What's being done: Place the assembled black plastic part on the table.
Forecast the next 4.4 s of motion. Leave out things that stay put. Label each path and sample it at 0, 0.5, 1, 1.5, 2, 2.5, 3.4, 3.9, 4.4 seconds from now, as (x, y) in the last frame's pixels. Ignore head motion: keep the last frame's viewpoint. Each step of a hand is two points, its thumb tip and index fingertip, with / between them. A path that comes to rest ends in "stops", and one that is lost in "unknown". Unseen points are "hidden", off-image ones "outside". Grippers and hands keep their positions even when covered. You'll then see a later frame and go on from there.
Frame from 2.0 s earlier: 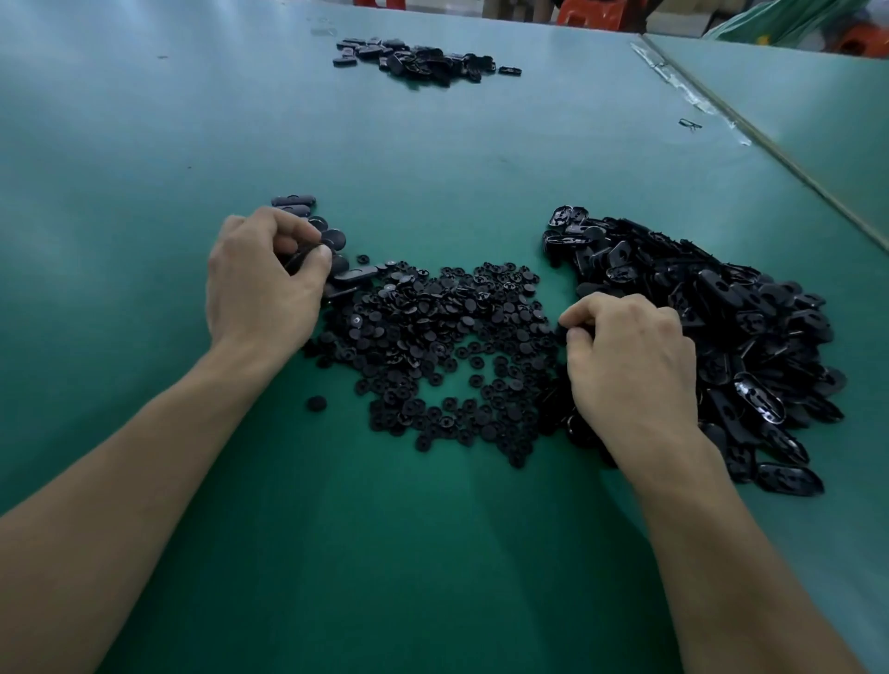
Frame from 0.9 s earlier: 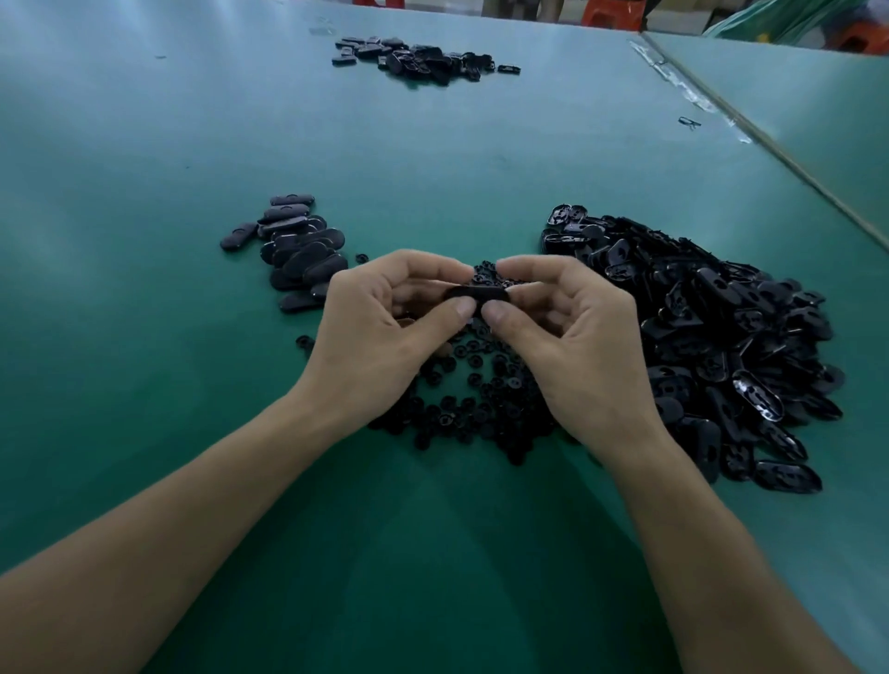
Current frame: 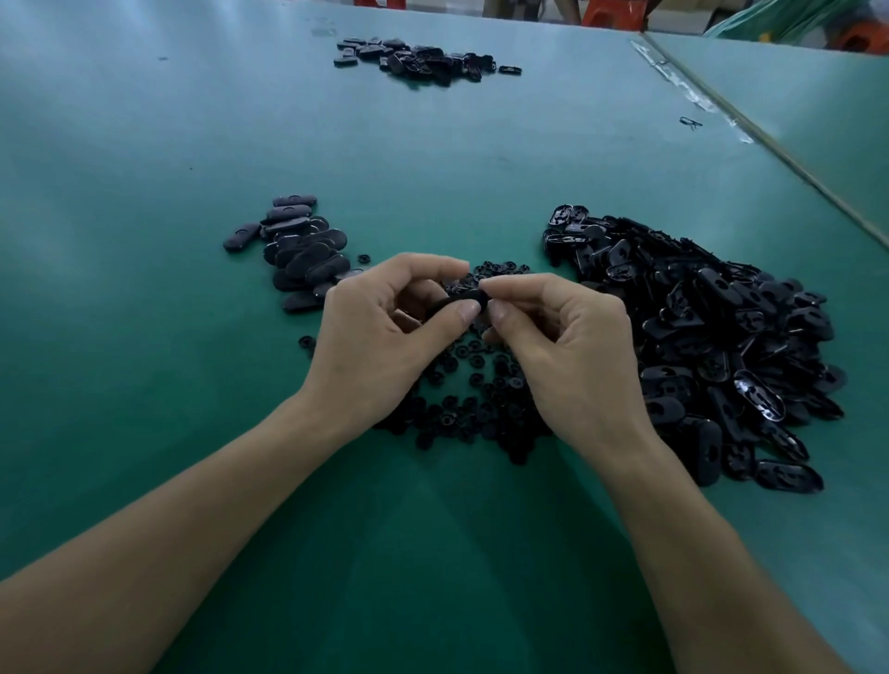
black oval plastic part: (465, 299) (441, 284) (460, 292) (462, 287) (470, 291) (468, 303) (464, 301) (471, 311) (471, 311)
left hand: (476, 301)/(472, 269) (457, 288)/(451, 246) (459, 289)/(448, 268) (444, 287)/(449, 264) (462, 303)/(465, 276) (467, 310)/(477, 287) (467, 308)/(469, 284) (478, 316)/(481, 288) (475, 319)/(477, 295)
right hand: (494, 305)/(481, 282) (460, 342)/(467, 343) (494, 307)/(484, 309) (492, 298)/(487, 287) (484, 302)/(486, 295) (479, 312)/(475, 305) (480, 311)/(472, 284) (484, 320)/(483, 314) (484, 316)/(483, 309)

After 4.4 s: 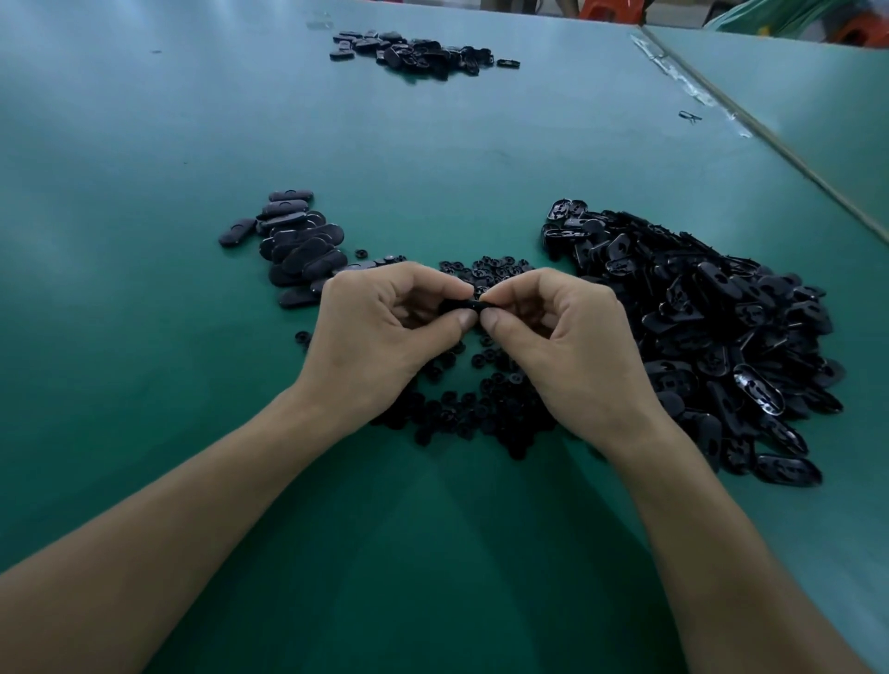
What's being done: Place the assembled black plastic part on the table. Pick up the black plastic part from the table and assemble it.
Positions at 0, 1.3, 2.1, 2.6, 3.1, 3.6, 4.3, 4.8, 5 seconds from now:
black oval plastic part: (468, 306) (307, 239) (321, 239) stops
black oval plastic part: hidden hidden (478, 294) (477, 294) (472, 294) (460, 290) (471, 296) (468, 300) (466, 301)
small black plastic disc: hidden hidden hidden hidden hidden (470, 324) (482, 292) hidden hidden
left hand: (472, 314)/(474, 290) (327, 230)/(311, 205) (459, 284)/(462, 267) (466, 297)/(467, 279) (448, 284)/(459, 267) (447, 290)/(449, 278) (461, 307)/(466, 288) (463, 311)/(470, 289) (469, 314)/(471, 291)
right hand: (482, 310)/(481, 304) (591, 314)/(578, 283) (495, 294)/(485, 279) (493, 293)/(485, 278) (497, 297)/(491, 294) (473, 320)/(472, 328) (486, 295)/(484, 286) (477, 308)/(475, 302) (476, 311)/(471, 303)

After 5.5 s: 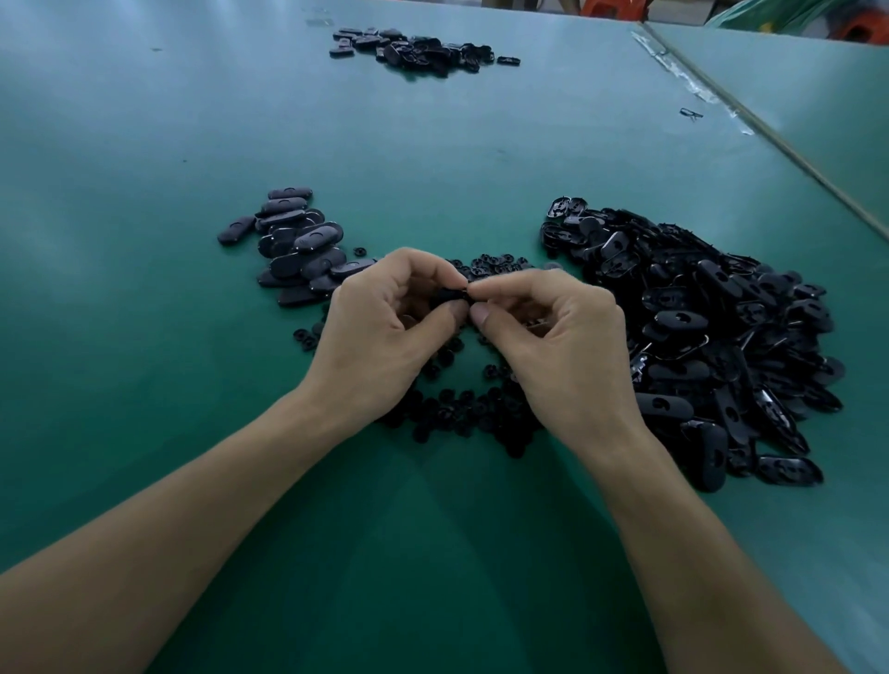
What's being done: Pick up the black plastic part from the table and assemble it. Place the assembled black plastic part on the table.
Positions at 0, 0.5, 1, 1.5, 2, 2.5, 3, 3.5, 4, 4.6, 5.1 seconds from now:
black oval plastic part: (451, 296) (463, 299) (467, 303) (439, 272) (316, 242) (311, 238) (305, 233) stops
black oval plastic part: (551, 281) (551, 281) (551, 281) (551, 281) (535, 281) (518, 280) (492, 292) (481, 295) (437, 277) (458, 291) (465, 287)
left hand: (466, 307)/(466, 284) (467, 312)/(472, 283) (473, 317)/(473, 287) (438, 273)/(442, 249) (323, 229)/(316, 220) (403, 235)/(398, 235) (478, 297)/(485, 282) (492, 315)/(487, 279) (452, 273)/(441, 265) (452, 282)/(445, 266) (448, 288)/(452, 274)
right hand: (475, 306)/(466, 280) (475, 310)/(474, 295) (480, 310)/(477, 304) (546, 290)/(537, 252) (557, 294)/(538, 284) (515, 293)/(518, 264) (485, 301)/(494, 281) (490, 282)/(496, 282) (487, 326)/(493, 314) (488, 305)/(485, 306) (484, 300)/(480, 275)

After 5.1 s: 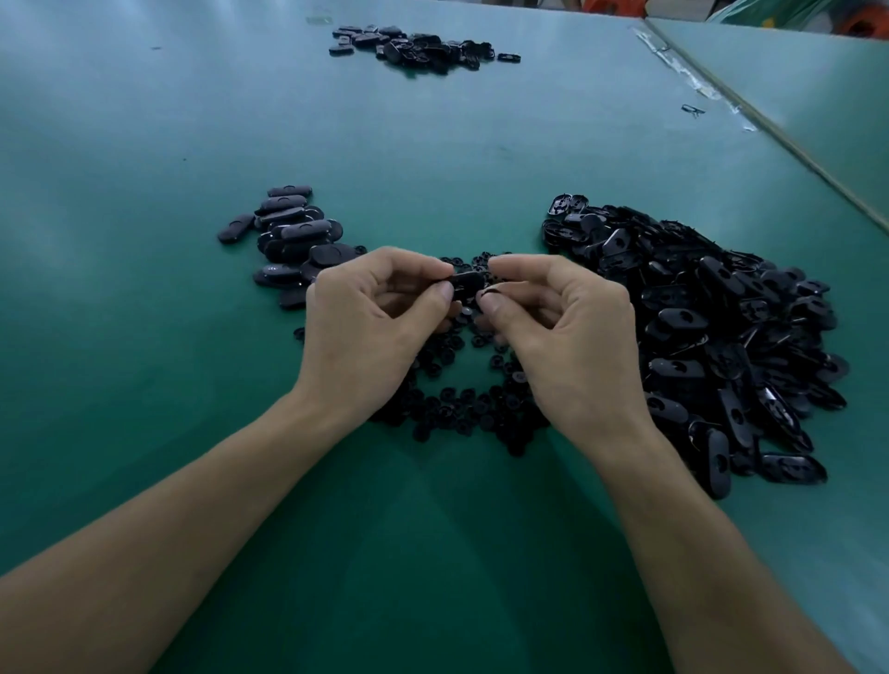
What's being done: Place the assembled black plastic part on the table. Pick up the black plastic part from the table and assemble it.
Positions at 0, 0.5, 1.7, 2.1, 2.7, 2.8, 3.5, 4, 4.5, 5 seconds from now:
black oval plastic part: (465, 283) (465, 294) (461, 295) (466, 295) (467, 298) (468, 296) (407, 247) (312, 242) (319, 247) (327, 253)
black oval plastic part: hidden hidden hidden hidden hidden hidden hidden hidden (541, 280) (473, 290)
left hand: (448, 285)/(452, 271) (462, 297)/(471, 276) (471, 300)/(473, 275) (468, 302)/(468, 273) (472, 303)/(473, 272) (471, 304)/(473, 273) (408, 244)/(411, 218) (319, 224)/(322, 212) (438, 253)/(436, 255) (462, 286)/(451, 276)
right hand: (485, 297)/(480, 271) (475, 304)/(471, 292) (479, 302)/(473, 268) (477, 308)/(474, 288) (483, 305)/(477, 299) (484, 306)/(478, 297) (567, 291)/(558, 259) (573, 309)/(550, 282) (556, 287)/(535, 253) (467, 306)/(479, 275)

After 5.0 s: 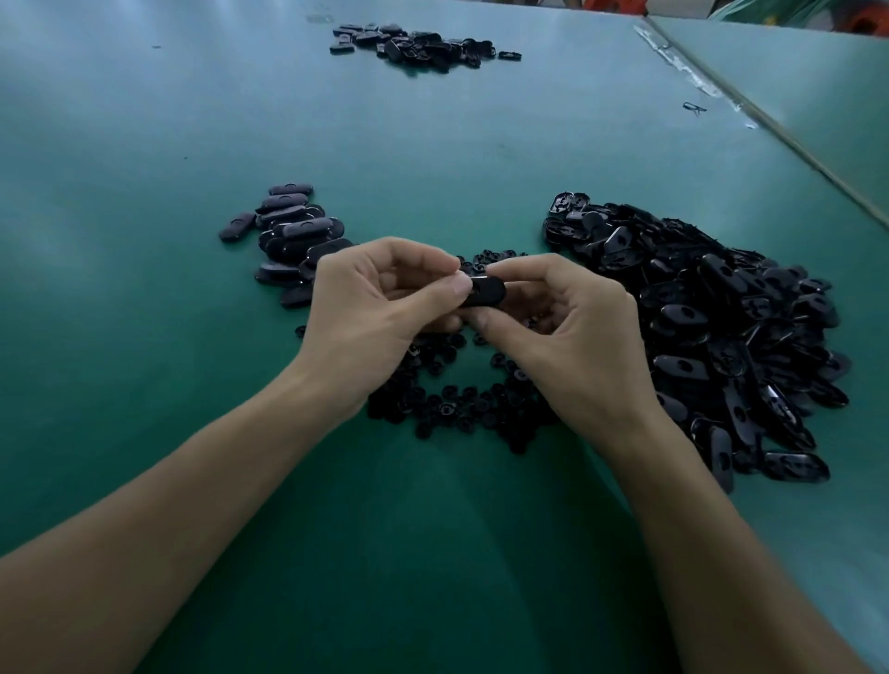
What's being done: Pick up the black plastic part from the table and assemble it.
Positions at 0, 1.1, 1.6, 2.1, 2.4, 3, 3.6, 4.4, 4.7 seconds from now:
black oval plastic part: (476, 289) (443, 270) (451, 265) (463, 275) (467, 281) (472, 285) (469, 283) (464, 294) (464, 300)
small black plastic disc: hidden hidden hidden (481, 302) (494, 297) (494, 281) (499, 277) hidden hidden
left hand: (465, 285)/(455, 276) (443, 273)/(455, 236) (455, 282)/(460, 248) (451, 283)/(464, 256) (454, 288)/(465, 259) (462, 296)/(469, 269) (458, 296)/(466, 267) (468, 303)/(477, 274) (474, 309)/(486, 278)
right hand: (471, 305)/(482, 274) (479, 331)/(479, 316) (495, 295)/(500, 311) (481, 297)/(483, 314) (498, 301)/(490, 286) (496, 283)/(496, 277) (497, 281)/(501, 272) (482, 300)/(478, 293) (484, 303)/(474, 293)

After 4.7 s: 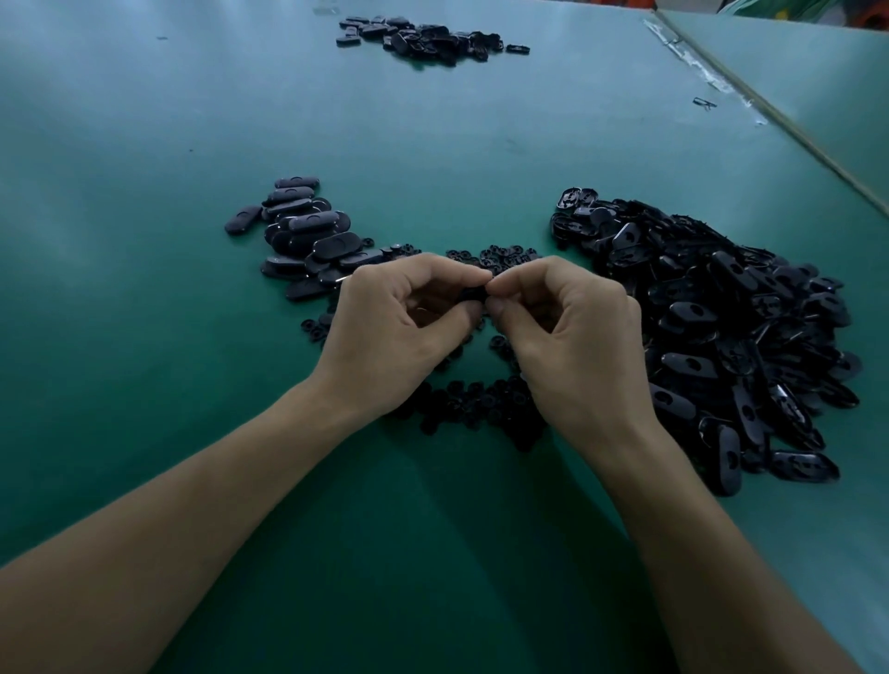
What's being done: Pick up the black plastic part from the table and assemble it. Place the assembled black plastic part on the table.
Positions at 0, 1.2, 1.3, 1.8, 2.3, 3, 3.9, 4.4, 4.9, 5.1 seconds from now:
black oval plastic part: (474, 293) (481, 290) (483, 290) (485, 291) (330, 211) hidden (326, 242) stops
black oval plastic part: hidden hidden hidden hidden hidden hidden (494, 281) (477, 277) (464, 288) (472, 284)
small black plastic disc: hidden hidden hidden hidden hidden hidden hidden hidden (488, 316) (501, 286)
left hand: (482, 303)/(495, 272) (483, 306)/(488, 271) (482, 306)/(488, 274) (482, 299)/(484, 277) (320, 196)/(329, 178) (365, 213)/(367, 205) (479, 295)/(484, 270) (479, 279)/(488, 252) (471, 276)/(469, 248) (467, 274)/(453, 262)
right hand: (493, 298)/(483, 288) (491, 300)/(493, 293) (492, 301)/(494, 294) (536, 265)/(519, 270) (590, 310)/(593, 303) (634, 253)/(628, 254) (500, 283)/(504, 271) (511, 299)/(505, 283) (488, 313)/(493, 317) (505, 283)/(510, 292)

